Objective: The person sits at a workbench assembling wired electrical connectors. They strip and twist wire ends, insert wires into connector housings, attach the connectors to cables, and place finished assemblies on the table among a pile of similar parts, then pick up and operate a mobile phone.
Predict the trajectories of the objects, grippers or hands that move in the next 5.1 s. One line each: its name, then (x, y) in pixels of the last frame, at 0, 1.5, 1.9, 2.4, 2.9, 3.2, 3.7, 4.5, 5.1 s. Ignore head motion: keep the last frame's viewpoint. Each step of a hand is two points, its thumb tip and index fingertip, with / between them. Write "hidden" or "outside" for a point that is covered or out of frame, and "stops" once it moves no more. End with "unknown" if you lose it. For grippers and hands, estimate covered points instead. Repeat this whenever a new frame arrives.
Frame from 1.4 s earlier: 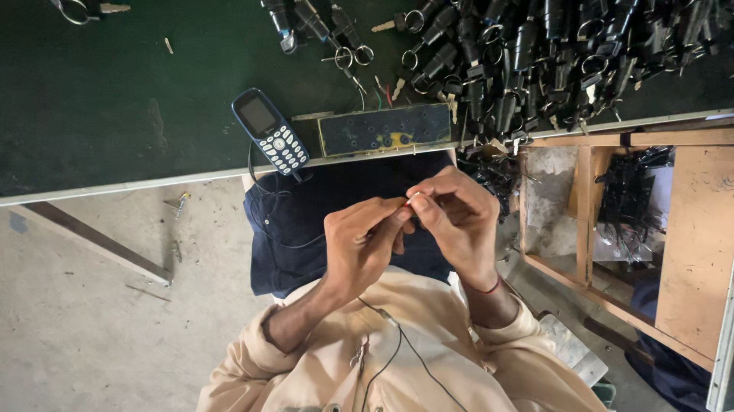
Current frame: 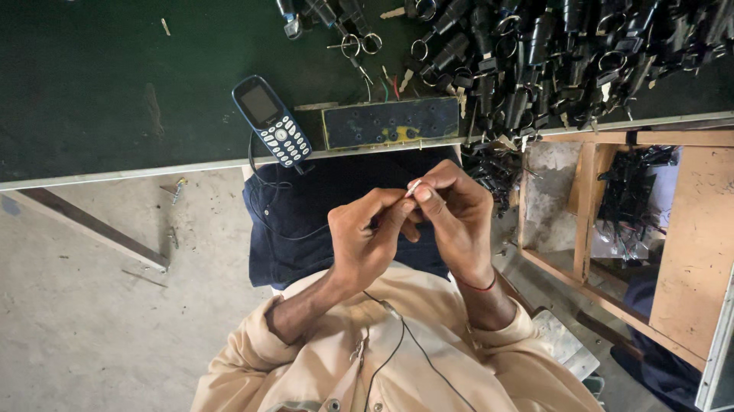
black ignition switch with three-wire cable: (412, 195) (414, 201) (425, 186) (396, 171) (386, 141) (365, 130) (376, 87) (623, 147) (563, 123)
left hand: (410, 201)/(412, 200) (410, 202)/(415, 202) (417, 189)/(421, 189) (398, 137)/(420, 146) (365, 63)/(404, 60) (337, 28)/(370, 17) outside (470, 53)/outside (496, 83)/(550, 18)
right hand: (421, 190)/(418, 192) (429, 193)/(425, 195) (430, 179)/(433, 181) (485, 160)/(431, 142) (388, 177)/(377, 154) (364, 176)/(362, 140) (408, 151)/(416, 123) (554, 161)/(566, 146) (503, 169)/(509, 127)

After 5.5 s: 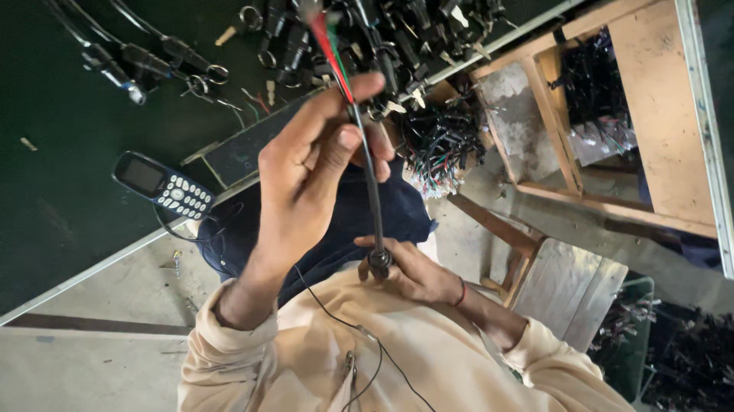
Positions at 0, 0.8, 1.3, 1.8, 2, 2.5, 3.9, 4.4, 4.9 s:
black ignition switch with three-wire cable: (372, 177) (510, 177) (504, 112) (499, 59) (499, 59) (499, 59) hidden hidden hidden
left hand: (362, 136)/(376, 92) (319, 160)/(341, 127) (320, 154)/(339, 133) (307, 164)/(325, 145) (303, 167)/(321, 149) (373, 160)/(388, 138) (230, 168)/(265, 158) (213, 184)/(260, 172) (244, 189)/(259, 184)
right hand: (388, 273)/(362, 240) (506, 192)/(503, 183) (508, 111)/(505, 124) (513, 93)/(508, 102) (508, 110)/(500, 117) (463, 120)/(458, 122) (506, 56)/(497, 61) (410, 170)/(415, 174) (399, 137)/(396, 138)

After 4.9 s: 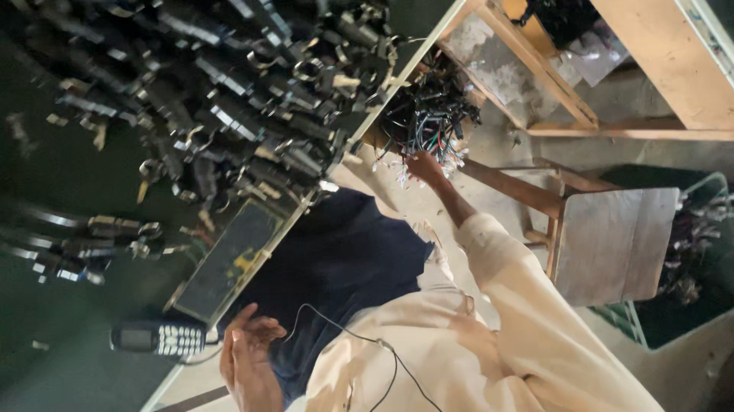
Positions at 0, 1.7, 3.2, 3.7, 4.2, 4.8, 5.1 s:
black keyed ignition switch with cable and white connector: hidden hidden (119, 243) (151, 243) (61, 283) (135, 256) (151, 256)
left hand: (234, 331)/(251, 308) (211, 328)/(158, 312) (200, 295)/(146, 282) outside (69, 298)/(126, 277) (137, 265)/(141, 262) (169, 250)/(177, 254)

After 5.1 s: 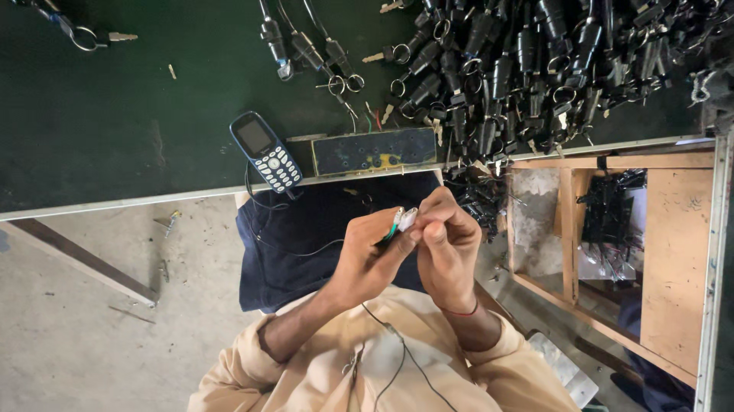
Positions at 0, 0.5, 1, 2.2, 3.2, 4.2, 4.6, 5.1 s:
black keyed ignition switch with cable and white connector: (404, 223) (397, 221) (402, 222) (410, 228) (404, 234) (377, 207) (378, 210) (384, 224)
left hand: (420, 230)/(414, 233) (411, 224)/(408, 226) (410, 226)/(407, 232) (409, 229)/(404, 248) (400, 231)/(407, 233) (373, 203)/(372, 197) (373, 209)/(376, 203) (381, 214)/(387, 220)
right hand: (432, 227)/(422, 227) (419, 223)/(421, 221) (420, 220)/(423, 219) (406, 224)/(406, 222) (401, 223)/(399, 221) (396, 227)/(392, 207) (400, 203)/(395, 199) (397, 207)/(389, 195)

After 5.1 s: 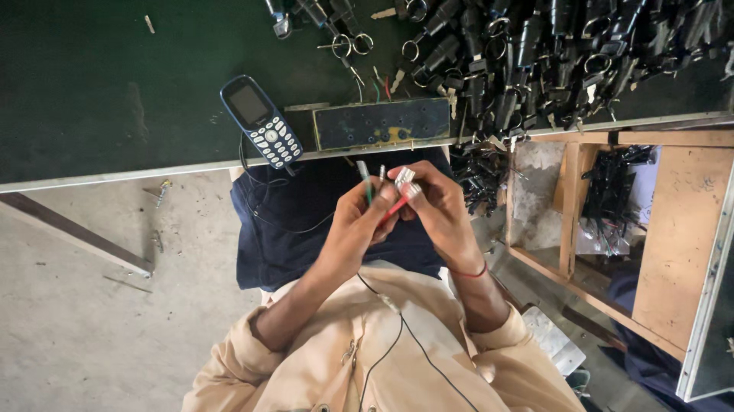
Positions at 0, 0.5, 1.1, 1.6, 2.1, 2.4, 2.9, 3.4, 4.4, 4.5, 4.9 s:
black keyed ignition switch with cable and white connector: (392, 204) (387, 205) (392, 205) (392, 201) (394, 206) (390, 207) (387, 191) (394, 192) (387, 195) (389, 195) (387, 177)
left hand: (388, 193)/(395, 198) (384, 179)/(389, 182) (390, 175)/(394, 176) (386, 170)/(393, 173) (381, 168)/(385, 192) (382, 164)/(388, 185) (376, 151)/(376, 174) (380, 146)/(366, 187) (371, 142)/(366, 178) (369, 138)/(367, 173) (382, 168)/(382, 189)
right hand: (408, 185)/(398, 172) (421, 168)/(405, 165) (419, 166)/(405, 174) (407, 153)/(400, 175) (396, 163)/(392, 172) (397, 164)/(393, 174) (397, 152)/(396, 159) (398, 147)/(398, 154) (390, 156)/(383, 158) (386, 151)/(379, 151) (380, 140)/(378, 152)

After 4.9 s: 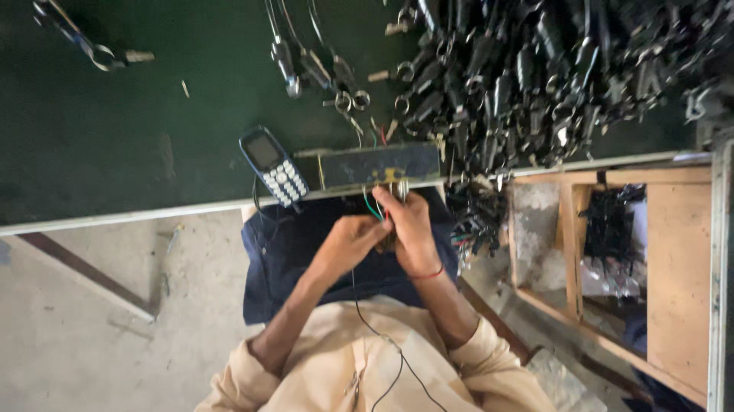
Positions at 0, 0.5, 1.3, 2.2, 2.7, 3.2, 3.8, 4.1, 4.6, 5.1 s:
black keyed ignition switch with cable and white connector: (388, 227) (387, 223) (425, 244) (427, 251) (431, 235) (423, 235) (421, 228) (416, 228) (421, 227) (284, 256)
left hand: (383, 218)/(383, 238) (382, 204)/(391, 215) (428, 282)/(442, 254) (458, 274)/(446, 251) (442, 268)/(436, 235) (440, 256)/(440, 223) (438, 245)/(430, 225) (430, 245)/(430, 226) (435, 250)/(430, 230) (276, 262)/(281, 199)
right hand: (380, 194)/(378, 204) (383, 219)/(364, 207) (445, 268)/(445, 250) (523, 266)/(500, 255) (480, 226)/(483, 204) (447, 224)/(446, 210) (449, 214)/(443, 199) (439, 222)/(432, 213) (447, 217)/(429, 188) (378, 262)/(366, 250)

